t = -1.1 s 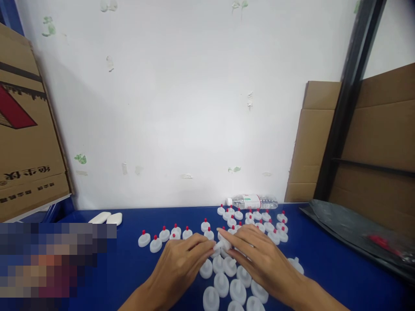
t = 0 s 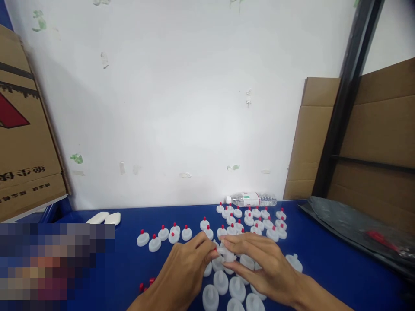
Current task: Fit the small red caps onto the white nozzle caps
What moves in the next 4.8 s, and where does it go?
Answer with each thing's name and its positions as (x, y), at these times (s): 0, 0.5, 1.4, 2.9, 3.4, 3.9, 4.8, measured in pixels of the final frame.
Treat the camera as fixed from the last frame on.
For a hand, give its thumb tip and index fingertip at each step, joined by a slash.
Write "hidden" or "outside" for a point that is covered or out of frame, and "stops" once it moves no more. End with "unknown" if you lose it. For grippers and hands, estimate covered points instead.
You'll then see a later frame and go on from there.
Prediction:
white nozzle cap: (228, 252) (247, 248) (273, 242) (271, 244) hidden hidden hidden
white nozzle cap: (294, 262) (294, 262) (294, 262) (251, 220) (239, 238) (229, 257) (231, 255)
left hand: (214, 249)/(215, 262) (219, 254)/(216, 274) (192, 247)/(189, 255) (172, 281)/(173, 275) (179, 247)/(186, 252) (225, 246)/(222, 232) (217, 252)/(225, 254)
right hand: (229, 265)/(223, 246) (230, 261)/(219, 253) (273, 237)/(273, 236) (254, 230)/(253, 220) (242, 251)/(234, 232) (232, 267)/(222, 245) (236, 263)/(224, 239)

